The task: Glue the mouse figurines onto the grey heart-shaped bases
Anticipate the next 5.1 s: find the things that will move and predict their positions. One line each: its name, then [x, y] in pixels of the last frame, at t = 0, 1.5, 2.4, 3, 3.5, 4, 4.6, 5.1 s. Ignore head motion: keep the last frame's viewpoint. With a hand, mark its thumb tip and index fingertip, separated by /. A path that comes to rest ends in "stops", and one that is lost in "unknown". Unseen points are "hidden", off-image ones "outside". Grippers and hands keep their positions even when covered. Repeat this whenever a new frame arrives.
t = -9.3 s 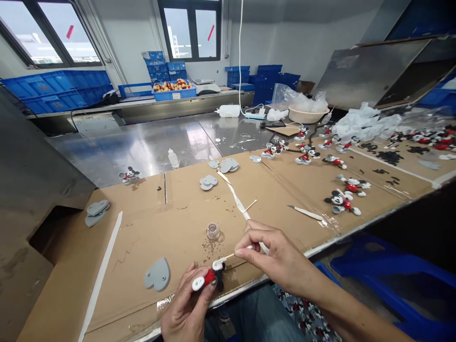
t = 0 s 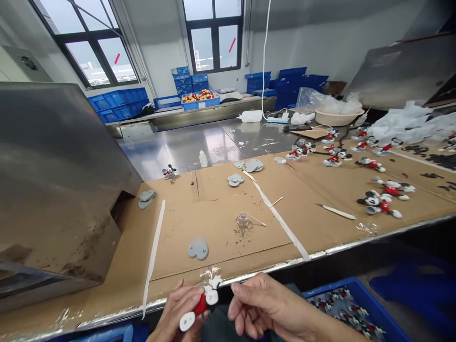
black and red mouse figurine: [200, 305] [198, 234] [204, 240] stops
left hand: [200, 314]/[202, 297] [195, 245]/[196, 238] [196, 246]/[198, 238] [192, 244]/[196, 245] stops
right hand: [229, 280]/[229, 319] [202, 238]/[210, 254] [206, 247]/[205, 251] stops

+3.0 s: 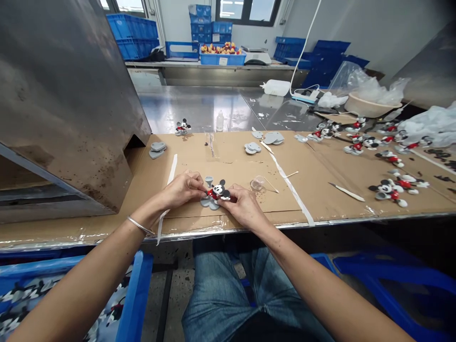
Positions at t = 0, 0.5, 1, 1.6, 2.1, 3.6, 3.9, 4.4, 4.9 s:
black and red mouse figurine: [217, 192] [215, 193] [214, 193] [215, 194] [216, 194] [213, 196] [213, 197] [207, 199] [208, 199]
left hand: [208, 194]/[212, 195] [208, 195]/[211, 195] [209, 194]/[210, 196] [207, 195]/[211, 196] [206, 195]/[211, 195] [206, 198]/[200, 199] [208, 199]/[202, 201] [207, 194]/[202, 203] [206, 197]/[199, 206]

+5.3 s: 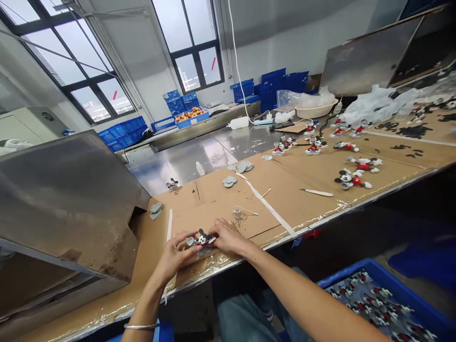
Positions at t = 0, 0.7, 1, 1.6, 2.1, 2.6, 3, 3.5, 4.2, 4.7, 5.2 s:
left hand: [202, 246]/[200, 234] [199, 243]/[198, 236] [200, 248]/[200, 246] [201, 247]/[200, 251] [202, 247]/[199, 253] [200, 248]/[196, 253] [200, 247]/[197, 254] [199, 250]/[197, 252] [203, 238]/[202, 240] [200, 247]/[198, 244] [200, 247]/[200, 249]

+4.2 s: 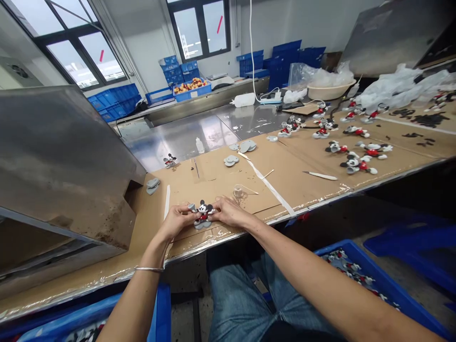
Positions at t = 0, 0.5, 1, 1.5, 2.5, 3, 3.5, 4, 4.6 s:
black and red mouse figurine: [202, 212] [201, 213] [201, 215] [201, 216] [203, 217] [204, 216] [204, 218] [205, 221] [201, 223]
grey heart-shaped base: [203, 224] [203, 224] [203, 224] [203, 224] [203, 224] [203, 224] [203, 224] [203, 224] [200, 214]
left hand: [202, 212]/[200, 215] [198, 221]/[196, 218] [198, 221]/[198, 223] [199, 221]/[196, 227] [199, 222]/[193, 225] [198, 223]/[194, 227] [198, 223]/[195, 228] [199, 220]/[198, 228] [195, 222]/[202, 219]

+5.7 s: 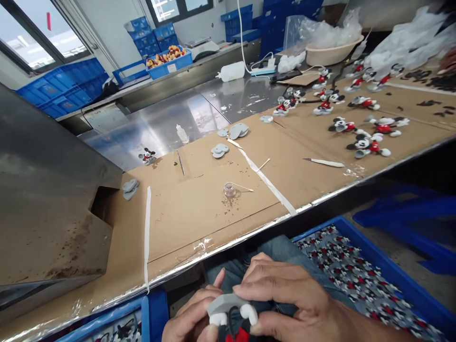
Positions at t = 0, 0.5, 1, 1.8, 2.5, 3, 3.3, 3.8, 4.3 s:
black and red mouse figurine: [237, 331] outside outside [270, 306] [268, 305] [271, 300] [274, 300] [265, 304] [263, 304]
grey heart-shaped base: [227, 304] [258, 323] [274, 326] [273, 323] [272, 323] [274, 318] [276, 319] [268, 324] [268, 325]
right hand: [251, 327]/[233, 298] outside/[262, 322] outside/[282, 333] [278, 314]/[279, 311] [277, 315]/[279, 310] [276, 312]/[276, 306] [276, 313]/[275, 307] [270, 319]/[272, 313] [270, 316]/[275, 311]

